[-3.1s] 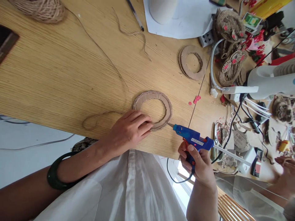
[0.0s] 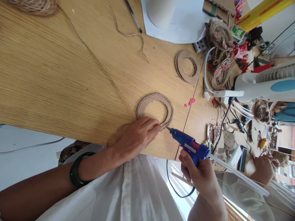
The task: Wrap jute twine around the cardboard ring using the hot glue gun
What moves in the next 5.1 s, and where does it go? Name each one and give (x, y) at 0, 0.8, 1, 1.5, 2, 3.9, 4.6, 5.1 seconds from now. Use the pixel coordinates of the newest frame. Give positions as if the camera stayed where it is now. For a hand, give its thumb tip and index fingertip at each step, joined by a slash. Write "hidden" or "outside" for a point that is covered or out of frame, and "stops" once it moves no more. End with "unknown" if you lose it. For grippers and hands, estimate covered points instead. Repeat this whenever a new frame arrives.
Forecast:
long jute twine strand: (112, 83) (112, 83) (112, 83) (112, 81) (111, 83) hidden (108, 61) (107, 64)
left hand: (158, 131)/(161, 129) (157, 133)/(161, 131) (158, 133)/(161, 131) (152, 132)/(156, 127) (152, 134)/(156, 133) unknown

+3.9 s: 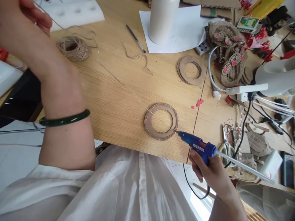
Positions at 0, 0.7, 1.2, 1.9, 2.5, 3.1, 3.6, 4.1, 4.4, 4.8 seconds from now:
blue hot glue gun: (197, 145) (197, 146) (196, 147) (192, 152) (193, 149) (199, 148) (195, 149) (197, 148) (199, 148) (200, 153)
right hand: (190, 150)/(196, 165) (190, 149)/(195, 163) (189, 151)/(194, 162) (186, 155)/(192, 164) (187, 155)/(193, 166) (190, 152)/(195, 164) (187, 153)/(191, 164) (188, 150)/(192, 162) (190, 151)/(193, 163) (192, 156)/(195, 168)

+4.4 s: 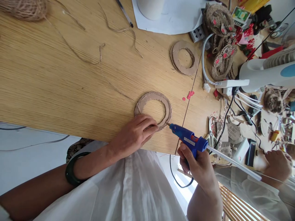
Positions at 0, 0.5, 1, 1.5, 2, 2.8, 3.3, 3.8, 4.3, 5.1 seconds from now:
blue hot glue gun: (189, 139) (189, 144) (184, 143) (183, 144) (185, 145) (185, 144) (182, 145) (184, 146) (187, 143) (197, 128)
twine-edged cardboard ring: (153, 111) (154, 111) (155, 111) (154, 112) (153, 112) (155, 113) (155, 112) (155, 113) (155, 112) (153, 103)
long jute twine strand: (100, 64) (100, 65) (103, 67) (103, 68) (102, 68) (104, 71) (104, 71) (105, 72) (107, 73) (108, 79)
left hand: (155, 132)/(161, 128) (146, 125)/(151, 120) (149, 127)/(152, 124) (150, 129)/(153, 125) (150, 129)/(154, 126) (150, 131)/(154, 130) (149, 130)/(154, 131) (150, 131)/(155, 131) (152, 130)/(156, 130) (160, 123)/(161, 116)
right hand: (180, 143)/(182, 154) (182, 148)/(184, 158) (178, 149)/(180, 157) (175, 150)/(178, 161) (176, 150)/(179, 161) (177, 149)/(180, 161) (174, 151)/(178, 165) (178, 150)/(181, 164) (180, 147)/(182, 157) (188, 131)/(187, 142)

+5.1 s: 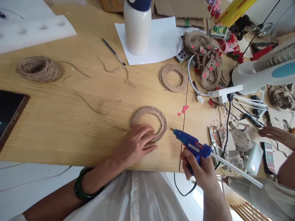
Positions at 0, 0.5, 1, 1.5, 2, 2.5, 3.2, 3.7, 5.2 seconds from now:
blue hot glue gun: (193, 145) (184, 150) (183, 151) (183, 151) (182, 153) (179, 155) (185, 152) (182, 148) (179, 151)
left hand: (157, 143)/(157, 137) (151, 139)/(153, 139) (152, 143)/(153, 139) (149, 138)/(152, 140) (152, 144)/(153, 140) stops
right hand: (184, 150)/(186, 161) (177, 155)/(180, 167) (175, 156)/(180, 169) (173, 156)/(179, 169) (173, 160)/(178, 171) (172, 159)/(179, 170) (176, 158)/(181, 169) (173, 155)/(176, 162) (171, 157)/(176, 166)

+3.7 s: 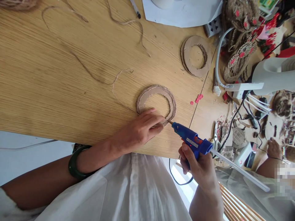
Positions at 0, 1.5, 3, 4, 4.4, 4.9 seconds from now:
blue hot glue gun: (192, 139) (189, 142) (187, 148) (192, 148) (191, 147) (188, 146)
long jute twine strand: (112, 83) (112, 83) (112, 94) stops
left hand: (159, 129)/(165, 128) (160, 128)/(165, 127) (154, 131)/(157, 126) (153, 132)/(164, 128) (155, 134)/(164, 130) (155, 133)/(161, 129)
right hand: (181, 145)/(182, 151) (180, 146)/(182, 155) (177, 154)/(182, 167) (182, 152)/(183, 163) (181, 151)/(181, 161) (180, 152)/(181, 161)

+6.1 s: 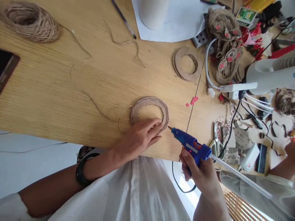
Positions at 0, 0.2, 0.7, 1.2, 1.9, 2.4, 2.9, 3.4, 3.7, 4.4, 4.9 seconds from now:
blue hot glue gun: (191, 145) (188, 145) (187, 143) (186, 145) (186, 145) (187, 145) (188, 145) (186, 146) (188, 149) (185, 146) (184, 146)
left hand: (162, 135)/(165, 126) (158, 133)/(158, 131) (153, 133)/(160, 131) (155, 135)/(161, 128) (154, 135)/(160, 130) (154, 134)/(162, 130) (154, 135)/(160, 132) (152, 135)/(156, 130) (151, 136)/(156, 132) (150, 135)/(158, 130) (152, 137)/(157, 131)
right hand: (182, 150)/(183, 158) (180, 149)/(183, 160) (179, 148)/(182, 160) (177, 151)/(181, 164) (176, 152)/(182, 166) (178, 149)/(181, 161) (178, 149)/(181, 160) (177, 150)/(180, 160) (178, 153)/(180, 162) (176, 151)/(179, 162) (175, 152)/(180, 165)

